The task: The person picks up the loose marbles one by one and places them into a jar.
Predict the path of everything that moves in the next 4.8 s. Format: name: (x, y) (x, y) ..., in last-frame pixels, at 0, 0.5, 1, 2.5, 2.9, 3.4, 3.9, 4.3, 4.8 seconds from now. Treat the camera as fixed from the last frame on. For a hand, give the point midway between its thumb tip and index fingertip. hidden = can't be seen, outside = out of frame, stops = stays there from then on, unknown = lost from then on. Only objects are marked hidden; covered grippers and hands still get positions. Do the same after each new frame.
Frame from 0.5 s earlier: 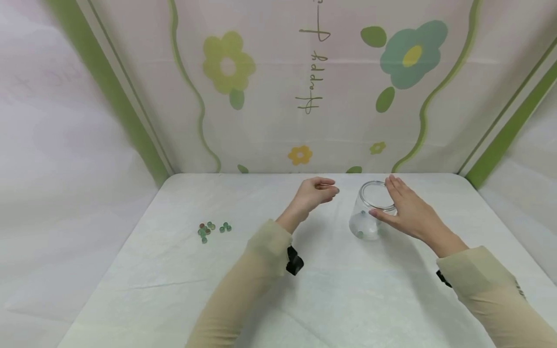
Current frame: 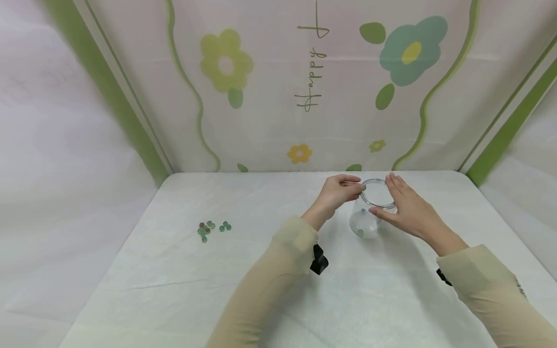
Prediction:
green glass marble: (364, 188) (369, 188) (374, 234) stops
left hand: (364, 184) (369, 184) (360, 184) (248, 201) (227, 206) (218, 218) (218, 224) stops

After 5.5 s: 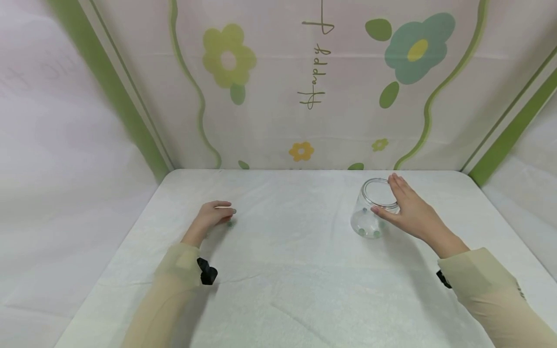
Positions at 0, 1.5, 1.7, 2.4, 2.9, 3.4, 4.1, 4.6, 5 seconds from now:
green glass marble: (235, 211) (352, 185) (362, 186) (372, 190) (370, 229) hidden hidden hidden hidden
left hand: (231, 208) (352, 182) (363, 183) (374, 186) (372, 185) (342, 185) (258, 195) (226, 208) (219, 213)

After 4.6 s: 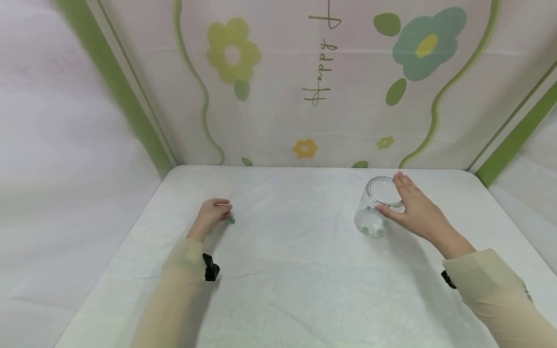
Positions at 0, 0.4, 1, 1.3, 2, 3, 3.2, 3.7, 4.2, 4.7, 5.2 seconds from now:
green glass marble: (230, 217) (230, 217) (230, 217) (230, 217) (233, 217) (241, 205) (251, 199) (284, 183) (322, 181) (358, 184) (377, 187)
left hand: (229, 205) (223, 210) (225, 214) (227, 215) (230, 214) (237, 202) (247, 197) (281, 180) (322, 178) (359, 182) (380, 184)

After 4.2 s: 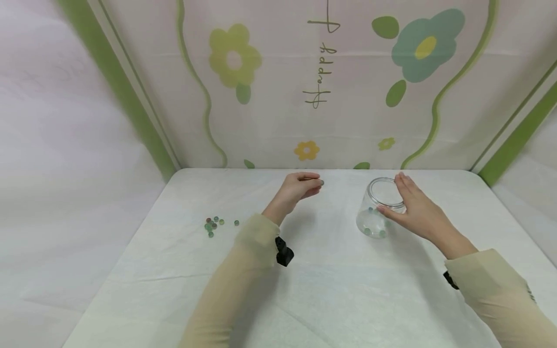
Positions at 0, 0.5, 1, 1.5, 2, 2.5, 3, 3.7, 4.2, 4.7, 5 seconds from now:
green glass marble: (322, 182) (358, 185) (377, 188) hidden hidden hidden hidden hidden hidden hidden hidden
left hand: (322, 179) (360, 183) (380, 184) (378, 184) (341, 183) (299, 186) (262, 192) (232, 209) (232, 217) (234, 220) (236, 220)

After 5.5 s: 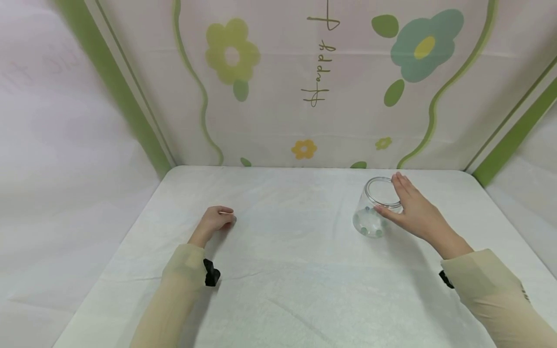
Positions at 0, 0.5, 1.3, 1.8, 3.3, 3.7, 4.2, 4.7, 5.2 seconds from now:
green glass marble: (234, 219) (245, 209) (277, 188) (313, 177) (373, 187) hidden hidden hidden hidden
left hand: (232, 216) (242, 205) (275, 185) (313, 175) (376, 184) (358, 184) (312, 183) (272, 185) (241, 189)

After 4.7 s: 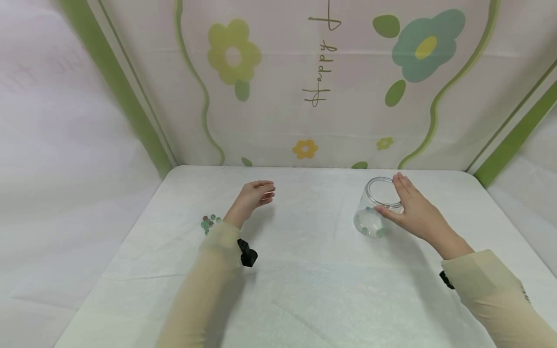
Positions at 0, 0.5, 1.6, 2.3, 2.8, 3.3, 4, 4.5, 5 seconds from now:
dark red glass marble: (205, 217) (205, 217) (205, 217) (204, 218) (204, 212) (219, 196) (264, 174) (313, 175) (352, 181)
left hand: (273, 185) (242, 189) (197, 213) (201, 217) (199, 211) (215, 195) (261, 172) (311, 171) (353, 177)

